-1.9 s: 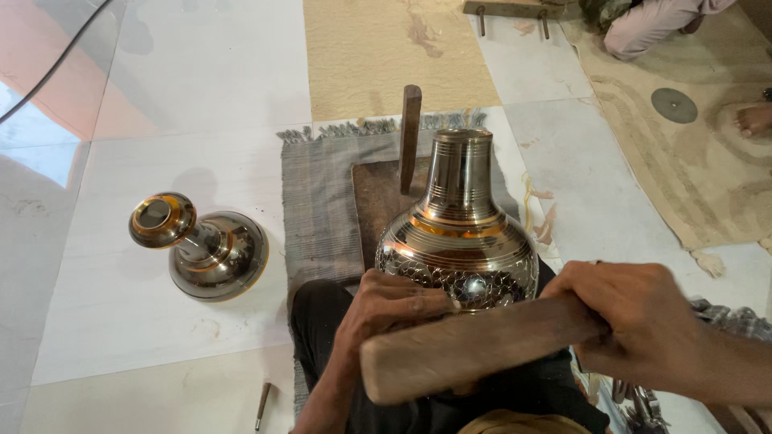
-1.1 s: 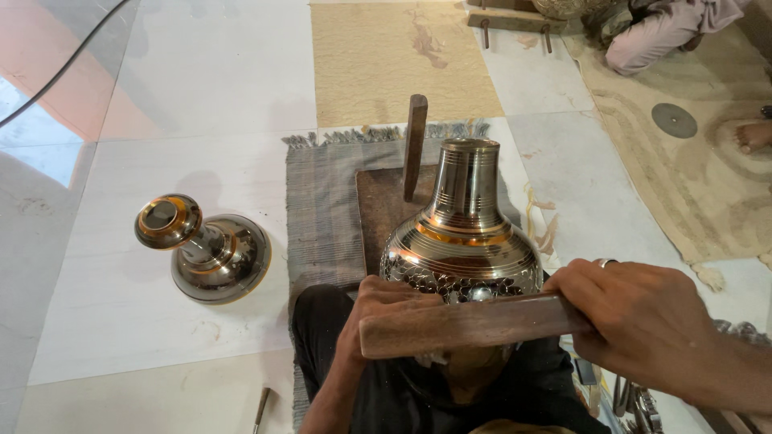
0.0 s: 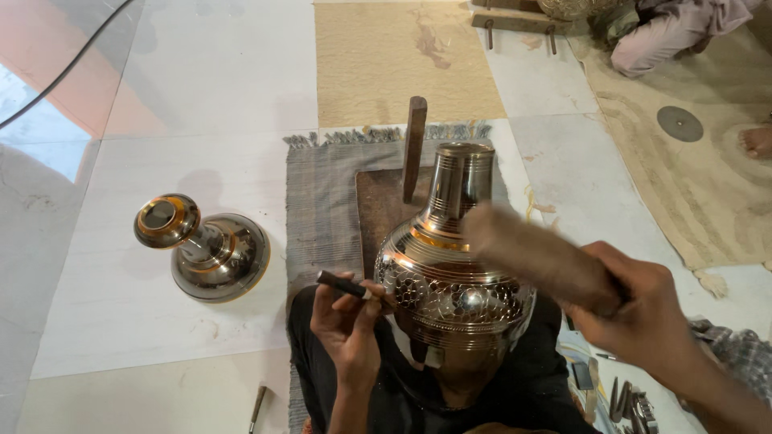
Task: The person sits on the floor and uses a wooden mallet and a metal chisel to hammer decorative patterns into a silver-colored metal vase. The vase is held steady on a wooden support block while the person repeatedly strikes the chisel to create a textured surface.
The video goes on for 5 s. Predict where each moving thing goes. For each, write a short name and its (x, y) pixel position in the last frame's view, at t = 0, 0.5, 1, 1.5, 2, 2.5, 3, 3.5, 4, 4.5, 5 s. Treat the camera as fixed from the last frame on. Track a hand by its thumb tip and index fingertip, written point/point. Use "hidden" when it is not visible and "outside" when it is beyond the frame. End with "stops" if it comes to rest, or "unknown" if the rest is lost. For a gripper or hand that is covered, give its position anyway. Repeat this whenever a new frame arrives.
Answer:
wooden mallet: (549, 262) (547, 297) (532, 299) (506, 307) (548, 288) (543, 279) (524, 284) (549, 251) (482, 293) (484, 297) (511, 297)
metal chisel: (350, 288) (458, 292) (495, 311) hidden hidden hidden hidden (490, 317) hidden hidden hidden
left hand: (376, 306)/(359, 282) (468, 301)/(464, 276) (460, 309)/(487, 291) (459, 339)/(469, 320) (459, 336)/(462, 329) (469, 327)/(502, 294) (460, 322)/(487, 290) (454, 331)/(474, 300) (448, 336)/(469, 308) (455, 331)/(473, 312) (467, 326)/(473, 325)
right hand: (566, 303)/(569, 280) (530, 361)/(531, 337) (556, 343)/(554, 316) (597, 323)/(581, 284) (589, 327)/(582, 285) (588, 316)/(590, 289) (595, 318)/(593, 289) (550, 338)/(549, 308) (586, 305)/(568, 271) (593, 305)/(572, 270) (596, 312)/(579, 277)

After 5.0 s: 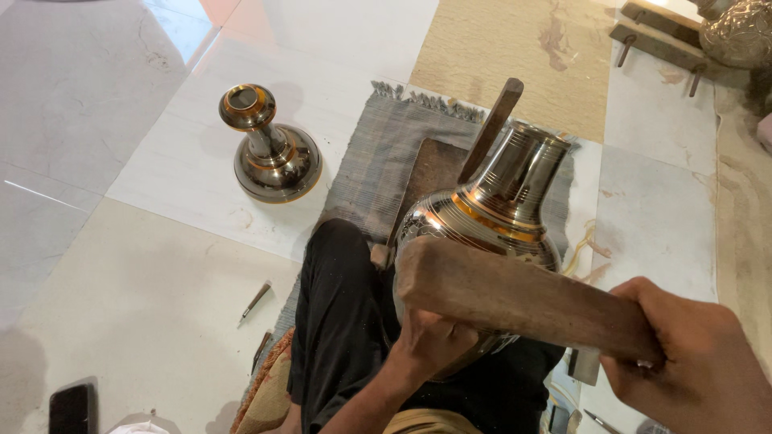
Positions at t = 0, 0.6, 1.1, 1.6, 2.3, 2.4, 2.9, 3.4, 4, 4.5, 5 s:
wooden mallet: (533, 301) (518, 263) (510, 250) (500, 268) (566, 229) (537, 239) (513, 268) (530, 278) (473, 277) (479, 301) (465, 291)
metal chisel: hidden hidden hidden hidden (497, 271) (505, 274) (488, 277) (471, 279) hidden hidden hidden
left hand: (478, 304)/(484, 305) (462, 295)/(485, 267) (457, 294)/(488, 277) (458, 295)/(494, 278) (477, 273)/(497, 251) (475, 275)/(501, 257) (450, 278)/(471, 267) (468, 291)/(475, 261) (457, 308)/(450, 282) (479, 313)/(467, 284) (496, 315)/(472, 279)
right hand: (612, 353)/(614, 313) (575, 330)/(579, 293) (597, 335)/(605, 297) (606, 333)/(610, 294) (553, 309)/(573, 297) (548, 316)/(564, 291) (618, 331)/(622, 311) (510, 335)/(521, 323) (599, 342)/(594, 293) (575, 343)/(579, 305) (577, 342)/(585, 303)

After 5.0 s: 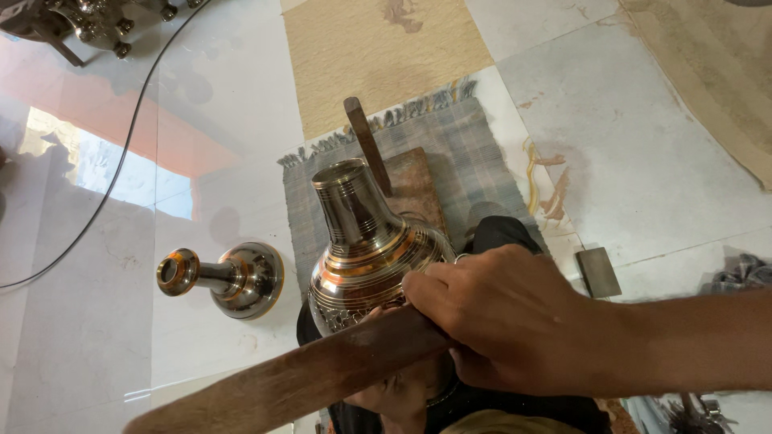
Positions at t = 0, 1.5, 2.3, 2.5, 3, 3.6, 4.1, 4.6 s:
wooden mallet: (308, 380) (313, 337) (373, 317) (378, 315) (390, 277) (405, 296) (478, 282) (493, 285)
left hand: (410, 343)/(379, 318) (393, 331)/(396, 323) (388, 331)/(396, 318) (390, 331)/(394, 315) (390, 336)/(401, 317) (398, 342)/(405, 313) (402, 341)/(410, 312) (408, 340)/(421, 311)
right hand: (466, 340)/(443, 305) (472, 324)/(457, 283) (495, 318)/(479, 280) (490, 318)/(477, 279) (496, 306)/(488, 277) (509, 310)/(499, 285) (541, 328)/(533, 291) (540, 327)/(533, 291)

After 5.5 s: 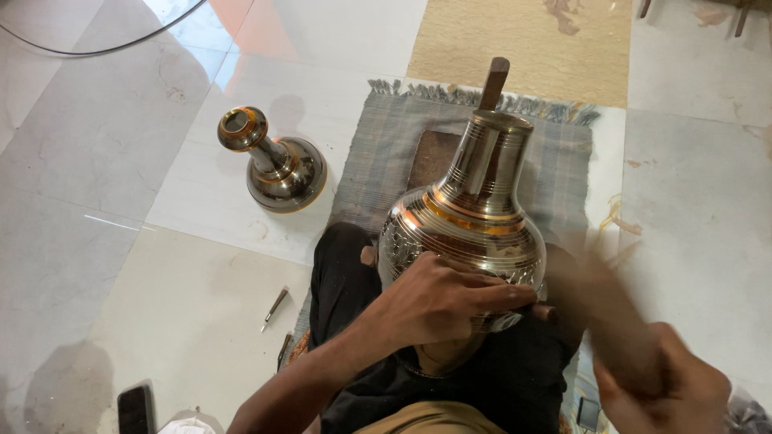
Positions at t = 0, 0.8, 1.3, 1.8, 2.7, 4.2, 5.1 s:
wooden mallet: (609, 319) (601, 335) (709, 358) (624, 362) stops
metal chisel: (528, 310) (533, 320) (535, 325) (539, 328) (536, 324) (529, 326) (529, 329)
left hand: (475, 295)/(533, 296) (483, 311)/(539, 304) (475, 309)/(540, 305) (478, 307)/(541, 307) (492, 300)/(554, 307) (464, 305)/(536, 308) (480, 304)/(543, 312)
right hand: (603, 368)/(615, 349) (603, 389)/(620, 376) (591, 377)/(610, 373) (593, 383)/(609, 380) (601, 380)/(635, 364) (611, 368)/(628, 359) (602, 368)/(621, 358)

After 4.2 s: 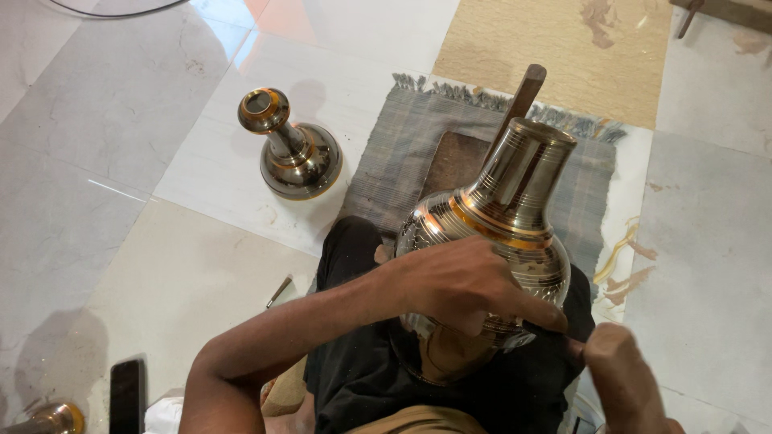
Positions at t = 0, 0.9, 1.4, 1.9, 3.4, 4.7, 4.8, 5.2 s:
wooden mallet: (625, 383) (625, 383) (715, 425) (646, 380) (627, 374) (619, 376) (614, 380) (698, 412)
metal chisel: (550, 338) (552, 341) (554, 337) (554, 331) (558, 319) (567, 313) (566, 304) (559, 308)
left hand: (483, 309)/(560, 320) (501, 310)/(569, 325) (501, 307)/(574, 322) (493, 308)/(566, 317) (508, 303)/(575, 310) (516, 299)/(588, 306) (498, 300)/(575, 294) (492, 304)/(578, 301)
right hand: (609, 384)/(626, 377) (600, 383)/(619, 375) (599, 382)/(620, 373) (598, 385)/(618, 375) (598, 394)/(623, 381) (583, 401)/(611, 387) (575, 404)/(604, 390) (608, 410)/(627, 404)

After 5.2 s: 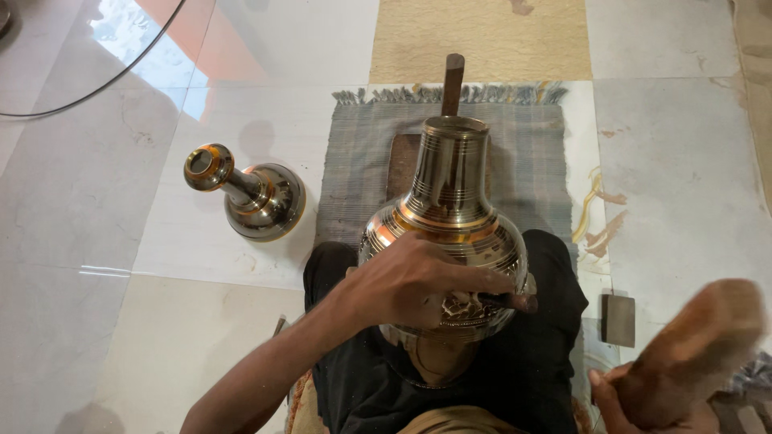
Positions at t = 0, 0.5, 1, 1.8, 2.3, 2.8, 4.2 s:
wooden mallet: (688, 356) (655, 368) (586, 355) (587, 352) (576, 330) (563, 348) (609, 356)
metal chisel: (502, 300) (498, 301) (495, 307) (495, 309) (474, 261) (512, 326) (526, 327)
left hand: (444, 310)/(513, 291) (454, 316)/(515, 290) (451, 312)/(505, 293) (425, 307)/(500, 289) (460, 285)/(480, 247) (453, 296)/(525, 314) (473, 297)/(528, 313)
right hand: (604, 375)/(622, 364) (620, 392)/(631, 382) (610, 389)/(617, 372) (609, 386)/(616, 371) (538, 388)/(553, 383) (536, 383)/(553, 374) (583, 381)/(596, 374)

